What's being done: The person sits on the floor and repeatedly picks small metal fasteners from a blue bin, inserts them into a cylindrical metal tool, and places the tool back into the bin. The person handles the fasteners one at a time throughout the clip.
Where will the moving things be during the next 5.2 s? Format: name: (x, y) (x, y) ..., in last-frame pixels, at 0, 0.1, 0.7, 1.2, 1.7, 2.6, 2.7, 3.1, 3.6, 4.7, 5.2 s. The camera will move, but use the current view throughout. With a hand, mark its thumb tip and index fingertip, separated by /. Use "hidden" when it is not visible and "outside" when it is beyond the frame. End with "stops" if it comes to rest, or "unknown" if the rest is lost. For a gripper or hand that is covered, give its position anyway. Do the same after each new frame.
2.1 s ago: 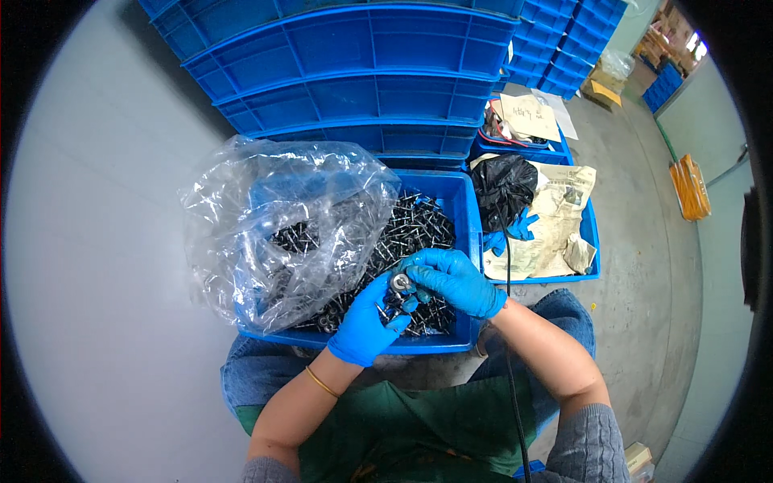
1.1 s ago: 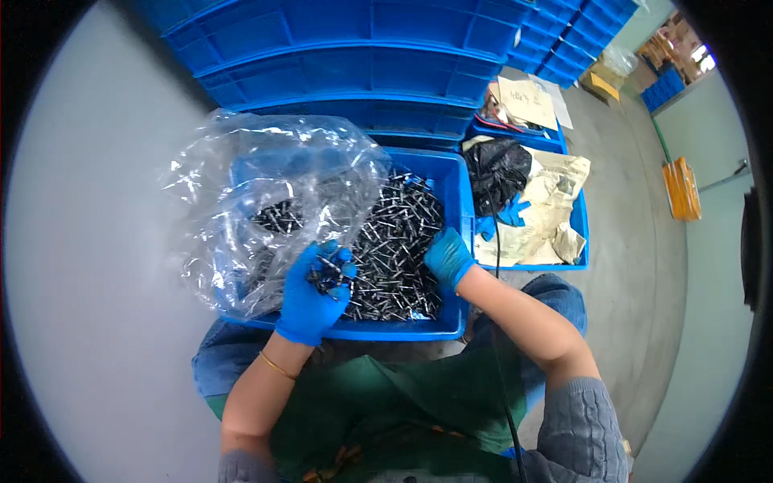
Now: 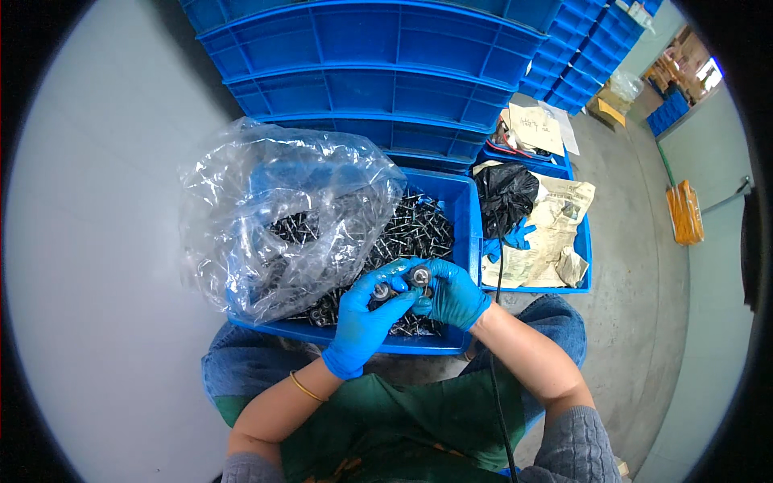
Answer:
handful of metal fasteners: (382, 293) (379, 292) (382, 304) (388, 307) (387, 303) (358, 276) (363, 274) (364, 281) hidden hidden (377, 282)
round-headed metal fastener: (420, 277) (418, 277) (394, 275) hidden hidden hidden hidden hidden hidden hidden hidden
round-headed metal fastener: hidden hidden (432, 281) (401, 287) (397, 281) hidden hidden hidden hidden hidden hidden
round-headed metal fastener: hidden hidden hidden hidden hidden hidden hidden hidden (422, 274) (412, 287) (408, 274)
left hand: (410, 296)/(406, 270) (409, 295)/(404, 270) (399, 319)/(397, 280) (403, 317)/(409, 287) (402, 318)/(408, 283) (348, 250)/(365, 251) (348, 249)/(365, 251) (360, 254)/(374, 256) (412, 288)/(416, 268) (406, 280)/(408, 272) (401, 278)/(400, 267)
right hand: (422, 264)/(407, 268) (422, 266)/(407, 269) (404, 292)/(402, 264) (412, 281)/(401, 278) (417, 269)/(401, 263) (442, 238)/(428, 235) (429, 259)/(422, 258) (434, 278)/(434, 278) (423, 283)/(424, 265) (414, 297)/(408, 276) (418, 272)/(407, 271)

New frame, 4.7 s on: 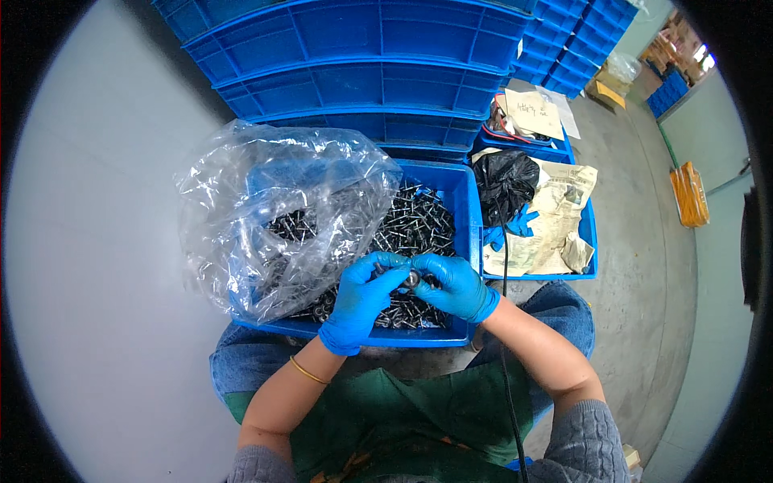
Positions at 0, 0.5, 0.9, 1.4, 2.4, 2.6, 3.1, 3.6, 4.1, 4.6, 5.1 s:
handful of metal fasteners: hidden (374, 276) (373, 272) (373, 274) (354, 271) (350, 270) (366, 272) (382, 274) (377, 271) (376, 275) hidden
round-headed metal fastener: hidden hidden hidden hidden hidden hidden (421, 252) (414, 265) (413, 268) (411, 271) (400, 264)
left hand: (404, 273)/(406, 265) (398, 271)/(397, 260) (399, 269)/(396, 256) (399, 270)/(397, 255) (351, 247)/(360, 239) (349, 246)/(358, 237) (399, 271)/(401, 251) (410, 276)/(408, 253) (404, 271)/(404, 252) (403, 274)/(403, 263) (389, 264)/(389, 260)
right hand: (413, 289)/(406, 269) (416, 264)/(404, 263) (415, 273)/(401, 262) (415, 275)/(402, 272) (414, 257)/(407, 254) (416, 264)/(413, 263) (430, 241)/(420, 252) (416, 258)/(405, 269) (414, 261)/(406, 273) (414, 256)/(403, 269) (411, 271)/(395, 253)

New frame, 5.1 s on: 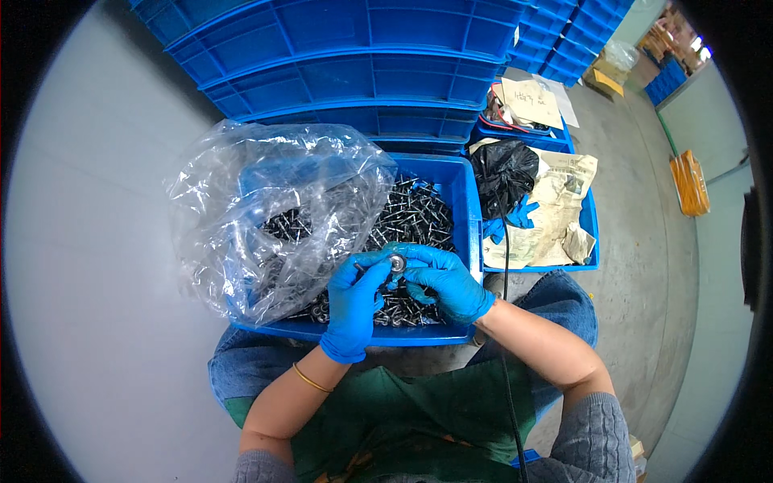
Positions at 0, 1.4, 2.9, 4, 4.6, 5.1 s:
left hand: (385, 263)/(385, 260) (383, 291)/(391, 262) (300, 184)/(288, 176) (411, 283)/(412, 251) (399, 269)/(401, 261) (398, 258)/(402, 246)
right hand: (408, 270)/(391, 252) (411, 255)/(402, 244) (426, 245)/(422, 250) (411, 256)/(397, 268) (411, 252)/(397, 260) (415, 253)/(398, 245)

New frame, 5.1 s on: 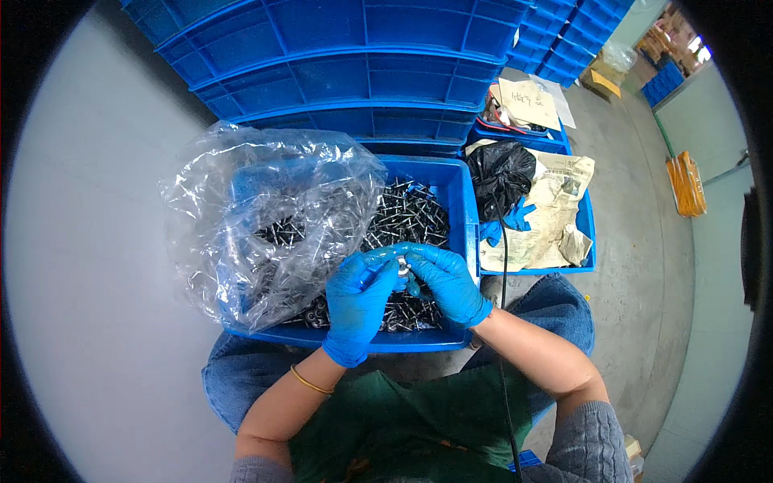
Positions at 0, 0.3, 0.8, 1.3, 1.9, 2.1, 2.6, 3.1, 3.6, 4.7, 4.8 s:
left hand: (394, 265)/(398, 252) (388, 266)/(390, 253) (387, 265)/(388, 249) (391, 267)/(386, 240) (329, 251)/(334, 233) (339, 254)/(342, 238) (386, 284)/(391, 265) (407, 294)/(399, 254) (402, 282)/(399, 256) (399, 285)/(380, 236) (399, 285)/(380, 237)
right hand: (411, 259)/(394, 251) (404, 274)/(394, 247) (410, 272)/(392, 249) (392, 258)/(388, 263) (401, 292)/(407, 289) (411, 289)/(414, 289) (418, 279)/(410, 265) (416, 284)/(412, 269) (414, 286)/(410, 276) (414, 273)/(402, 258) (415, 269)/(404, 256)

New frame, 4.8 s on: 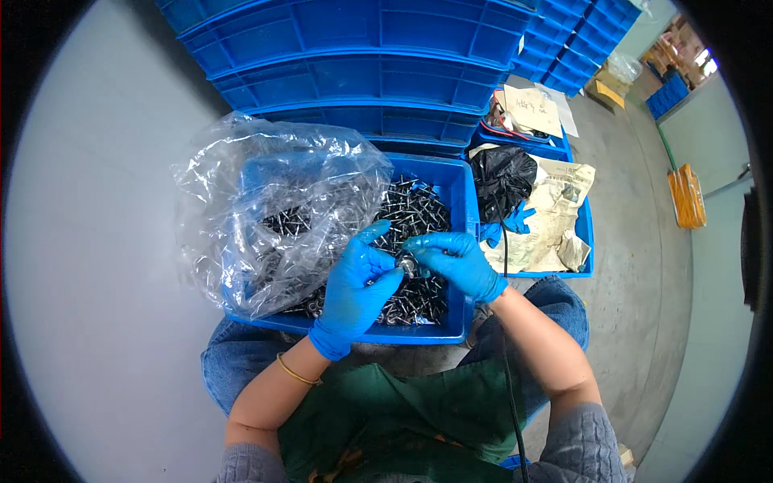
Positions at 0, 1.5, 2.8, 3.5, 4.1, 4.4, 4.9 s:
left hand: (400, 275)/(384, 228) (400, 275)/(403, 247) (334, 233)/(343, 225) (405, 288)/(409, 254) (401, 283)/(405, 258) (356, 241)/(362, 231) (344, 239)/(354, 233)
right hand: (416, 261)/(405, 248) (418, 264)/(403, 261) (381, 270)/(381, 270) (413, 256)/(399, 266) (403, 258)/(392, 272) (394, 259)/(389, 258) (395, 257)/(395, 254)

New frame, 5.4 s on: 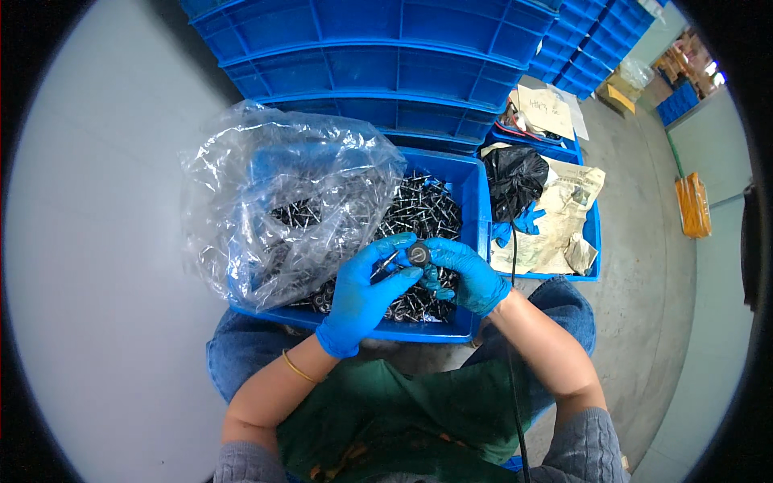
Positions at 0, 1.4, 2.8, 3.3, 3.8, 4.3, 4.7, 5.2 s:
round-headed metal fastener: (418, 254) (404, 274) hidden hidden hidden hidden hidden hidden
round-headed metal fastener: hidden hidden (424, 249) (404, 257) (412, 268) (409, 253) (409, 272) (404, 264)
left hand: (411, 267)/(409, 241) (402, 274)/(414, 275) (412, 278)/(418, 263) (405, 265)/(408, 264) (411, 276)/(403, 261) (396, 261)/(405, 257) (406, 275)/(416, 261) (405, 285)/(415, 257)
right hand: (431, 252)/(417, 255) (416, 265)/(405, 261) (430, 239)/(424, 250) (415, 258)/(406, 258) (412, 267)/(402, 251) (417, 259)/(414, 239) (423, 265)/(407, 252) (419, 266)/(407, 252)

